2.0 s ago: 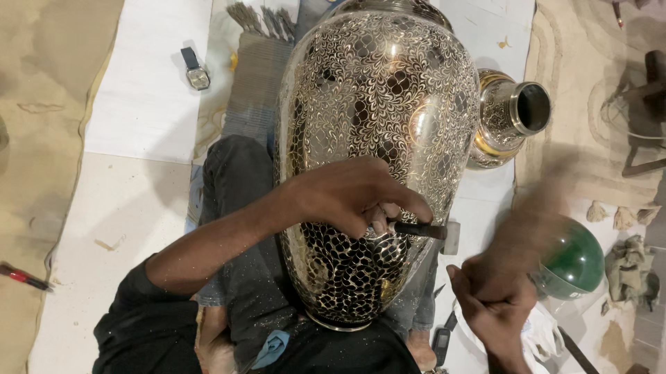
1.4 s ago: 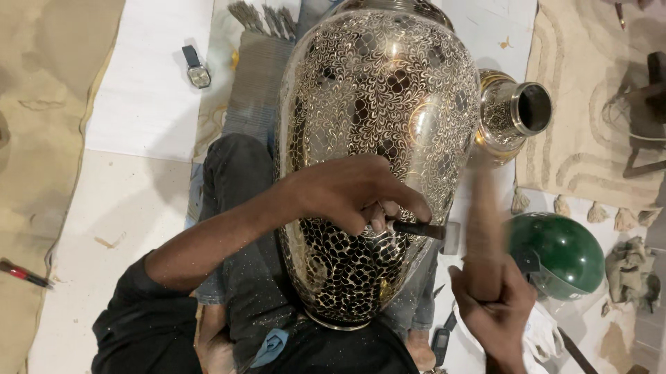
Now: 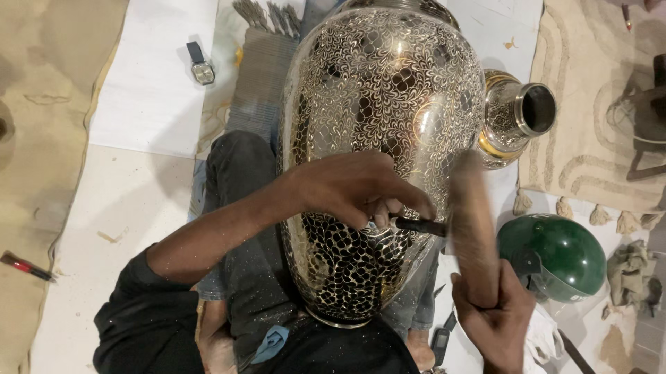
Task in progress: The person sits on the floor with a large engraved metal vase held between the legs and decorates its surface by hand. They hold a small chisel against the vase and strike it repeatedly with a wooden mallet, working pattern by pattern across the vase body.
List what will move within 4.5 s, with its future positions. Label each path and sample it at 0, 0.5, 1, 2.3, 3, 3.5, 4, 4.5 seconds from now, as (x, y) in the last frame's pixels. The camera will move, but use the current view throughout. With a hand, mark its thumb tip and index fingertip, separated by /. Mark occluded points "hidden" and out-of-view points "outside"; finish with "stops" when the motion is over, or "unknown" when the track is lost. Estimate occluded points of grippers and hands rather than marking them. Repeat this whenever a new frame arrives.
wooden stick mallet: (473, 229) (460, 226) (509, 241) (480, 228) (557, 249) (463, 223) (471, 227) (478, 240)
left hand: (366, 242)/(428, 221) (379, 222)/(430, 220) (382, 219)/(427, 221) (381, 216)/(426, 222) (383, 217)/(426, 220) stops
right hand: (454, 281)/(470, 284) (451, 282)/(468, 280) (449, 276)/(466, 291) (447, 285)/(458, 278) (442, 280)/(454, 282) (438, 285)/(452, 278) (431, 276)/(451, 254) (434, 283)/(447, 282)

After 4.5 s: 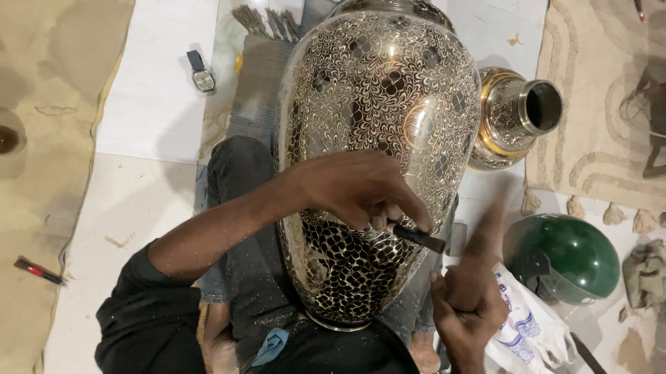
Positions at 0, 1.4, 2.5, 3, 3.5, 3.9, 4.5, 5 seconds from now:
small dark metal chisel: (415, 236) (370, 168) (367, 200) stops
wooden stick mallet: (483, 241) (471, 230) (406, 165) (393, 174) (491, 161) (399, 171) (384, 177) (387, 177)
left hand: (386, 223)/(426, 229) (349, 184)/(385, 168) (325, 204)/(380, 180) (325, 210)/(388, 179) (325, 202)/(386, 180) (322, 194)/(382, 188) (323, 198)/(381, 189) (327, 206)/(385, 190)
right hand: (438, 286)/(451, 284) (394, 289)/(413, 270) (452, 248)/(468, 238) (450, 261)/(460, 239) (446, 235)/(479, 247) (442, 259)/(448, 237) (434, 263)/(441, 244) (434, 263)/(438, 241)

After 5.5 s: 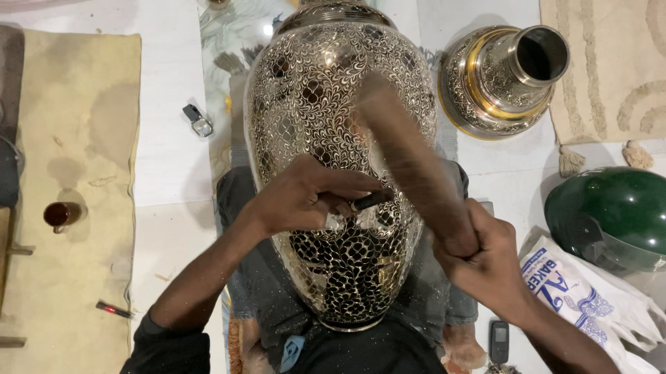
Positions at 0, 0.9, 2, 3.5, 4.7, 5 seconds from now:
small dark metal chisel: (369, 199) (359, 192) (362, 192) (376, 196) (378, 201) (356, 168)
wooden stick mallet: (416, 166) (414, 141) (407, 134) (404, 164) (501, 155) (473, 175)
left hand: (329, 210)/(380, 184) (318, 202)/(347, 197) (325, 207)/(349, 201) (348, 198)/(386, 184) (338, 209)/(382, 193) (343, 170)/(359, 169)
right hand: (442, 245)/(451, 233) (433, 232)/(449, 216) (442, 221)/(449, 198) (454, 233)/(464, 223) (455, 234)/(468, 227) (449, 238)/(463, 228)

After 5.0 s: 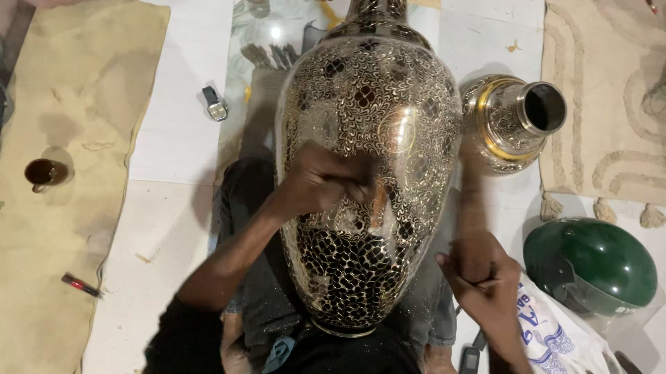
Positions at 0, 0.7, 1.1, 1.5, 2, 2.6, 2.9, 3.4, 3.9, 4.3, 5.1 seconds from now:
small dark metal chisel: (370, 177) (282, 175) (385, 181) (388, 188) (381, 189) (390, 187) (385, 190) (384, 185) (386, 184) stops
wooden stick mallet: (472, 203) (504, 159) (424, 138) (417, 148) (403, 152) (489, 113) (408, 150) (412, 151) (432, 148) (431, 134) (428, 125)
left hand: (356, 177)/(376, 177) (301, 187)/(299, 171) (370, 191)/(390, 168) (354, 188)/(389, 173) (352, 190)/(390, 174) (352, 186)/(393, 172) (350, 189)/(392, 172) (348, 186)/(388, 172) (339, 179)/(393, 168) (351, 179)/(396, 170) (340, 181)/(396, 172)
right hand: (443, 258)/(457, 251) (453, 247)/(468, 225) (452, 239)/(461, 203) (467, 244)/(465, 220) (463, 239)/(465, 220) (461, 214)/(472, 194) (466, 246)/(472, 222) (468, 247)/(477, 231) (444, 241)/(454, 212) (443, 236)/(454, 207) (471, 235)/(469, 212)

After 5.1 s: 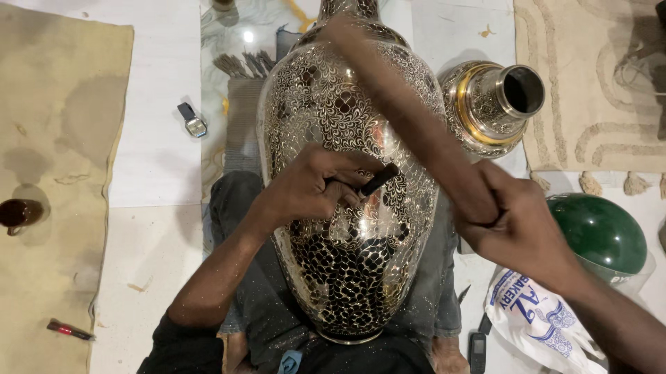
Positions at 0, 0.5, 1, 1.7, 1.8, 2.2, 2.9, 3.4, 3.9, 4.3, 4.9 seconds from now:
wooden stick mallet: (412, 121) (425, 119) (408, 133) (408, 138) (401, 138) (393, 108) (382, 126) (419, 141) (399, 107) (389, 121) (384, 136)
left hand: (330, 188)/(386, 172) (329, 187)/(390, 170) (337, 190)/(387, 175) (333, 180)/(377, 162) (334, 179)/(378, 162) (328, 180)/(376, 158) (329, 184)/(379, 163) (330, 181)/(378, 165) (326, 179)/(379, 160) (328, 181)/(381, 160) (330, 186)/(385, 164)
right hand: (467, 227)/(463, 204) (465, 221)/(472, 198) (459, 229)/(469, 206) (446, 232)/(454, 206) (447, 230)/(455, 202) (463, 214)/(459, 186) (451, 224)/(450, 194) (455, 222)/(451, 202) (451, 217)/(454, 191) (460, 220)/(456, 192) (453, 231)/(452, 199)

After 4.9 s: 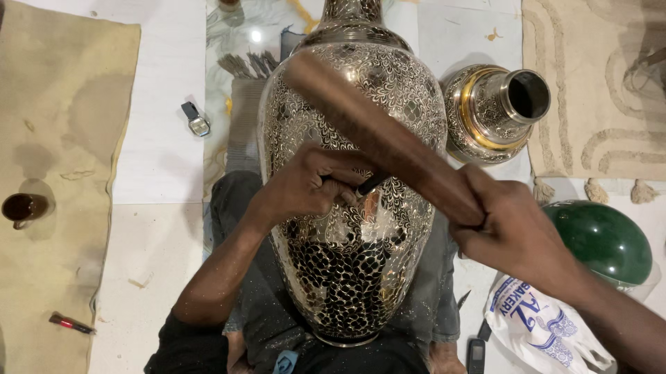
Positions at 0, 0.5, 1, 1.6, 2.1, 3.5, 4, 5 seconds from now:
small dark metal chisel: (370, 184) (374, 178) (239, 158) (286, 198) (319, 207) (333, 222) (333, 213) (329, 212)
wooden stick mallet: (385, 139) (501, 106) (498, 171) (546, 148) (344, 154) (338, 191) (275, 142) (298, 156)
left hand: (329, 188)/(385, 167) (330, 186)/(385, 164) (262, 167)/(237, 141) (305, 212)/(287, 183) (329, 219)/(317, 190) (335, 222)/(332, 219) (333, 217)/(332, 196) (331, 218)/(330, 197)
right hand: (452, 236)/(451, 204) (451, 208)/(463, 197) (454, 250)/(467, 235) (471, 224)/(483, 215) (435, 198)/(429, 172) (466, 181)/(449, 181) (414, 180)/(407, 178) (431, 190)/(426, 173)

